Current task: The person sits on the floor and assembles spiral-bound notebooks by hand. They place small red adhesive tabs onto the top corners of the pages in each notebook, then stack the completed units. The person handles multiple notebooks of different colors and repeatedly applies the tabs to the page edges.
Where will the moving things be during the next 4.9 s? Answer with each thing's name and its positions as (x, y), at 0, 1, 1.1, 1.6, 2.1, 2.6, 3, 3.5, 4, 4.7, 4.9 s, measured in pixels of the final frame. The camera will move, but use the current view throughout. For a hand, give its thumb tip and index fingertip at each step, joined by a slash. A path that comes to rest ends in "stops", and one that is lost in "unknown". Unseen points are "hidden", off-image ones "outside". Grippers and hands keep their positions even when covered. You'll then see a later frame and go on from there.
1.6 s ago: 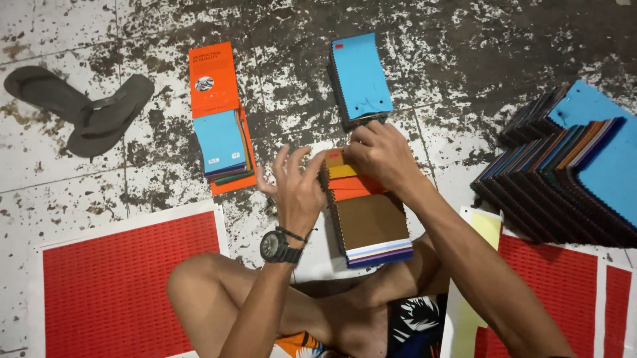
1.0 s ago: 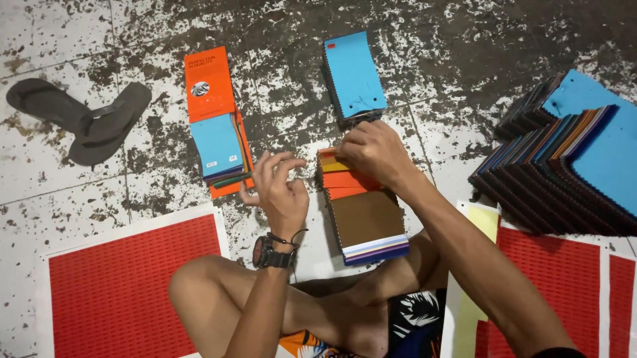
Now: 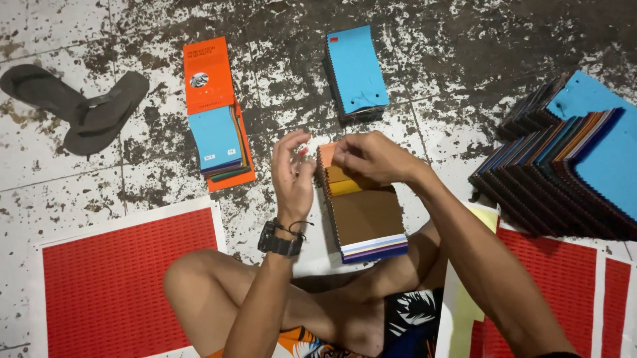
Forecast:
small red adhesive tab: (303, 152) (328, 152) (326, 153) (324, 150) (329, 150) hidden hidden hidden hidden hidden hidden
small red adhesive tab: hidden hidden hidden hidden hidden hidden (327, 164) (324, 153) (326, 152) stops
left hand: (309, 159)/(307, 134) (302, 165)/(311, 150) (303, 166)/(317, 154) (310, 162)/(326, 157) (309, 164)/(323, 153) (302, 165)/(300, 144) (326, 153)/(322, 126) (323, 163)/(315, 149) (315, 164)/(323, 157) (315, 168)/(326, 153) (304, 171)/(313, 152)
right hand: (336, 164)/(337, 167) (336, 152)/(337, 158) (335, 151)/(335, 156) (334, 159)/(337, 160) (343, 150)/(346, 147) (344, 165)/(345, 167) (335, 163)/(329, 164) (334, 156)/(333, 161) (334, 156)/(338, 165) (345, 148)/(347, 142) (342, 147)/(352, 146)

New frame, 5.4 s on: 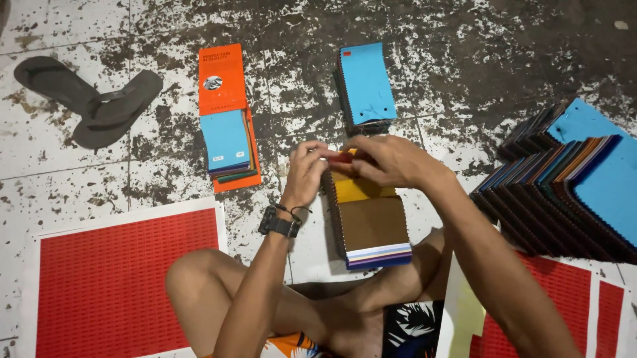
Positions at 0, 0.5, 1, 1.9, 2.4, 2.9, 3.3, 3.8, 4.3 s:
left hand: (322, 163)/(335, 155) (326, 186)/(334, 159) (328, 167)/(337, 159) (339, 180)/(321, 167) (362, 188)/(338, 186) (354, 218)/(330, 193) (356, 216)/(334, 191) (374, 219)/(348, 188) (480, 357)/(500, 315)
right hand: (355, 164)/(349, 152) (367, 181)/(337, 146) (360, 165)/(349, 154) (375, 258)/(371, 243) (410, 183)/(402, 181) (395, 207)/(396, 181) (394, 203)/(396, 178) (470, 245)/(468, 220) (483, 348)/(482, 330)

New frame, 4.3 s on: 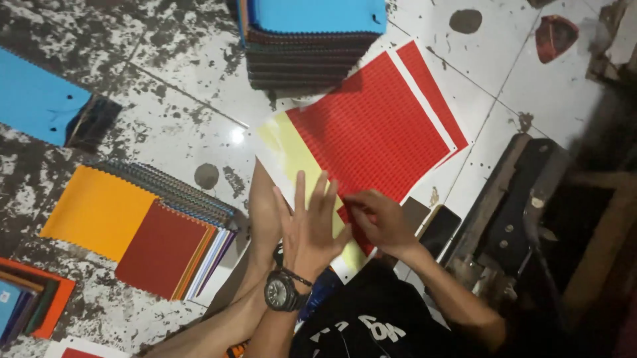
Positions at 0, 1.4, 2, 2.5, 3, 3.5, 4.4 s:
left hand: (348, 226)/(335, 183) (333, 232)/(331, 177) (333, 232)/(333, 178) (338, 226)/(331, 187) (333, 205)/(331, 203) (339, 226)/(322, 187) (345, 225)/(326, 183)
right hand: (351, 212)/(342, 198) (329, 210)/(336, 199) (326, 211)/(335, 201) (341, 207)/(342, 195) (344, 209)/(340, 182) (334, 214)/(341, 206) (350, 216)/(333, 199)

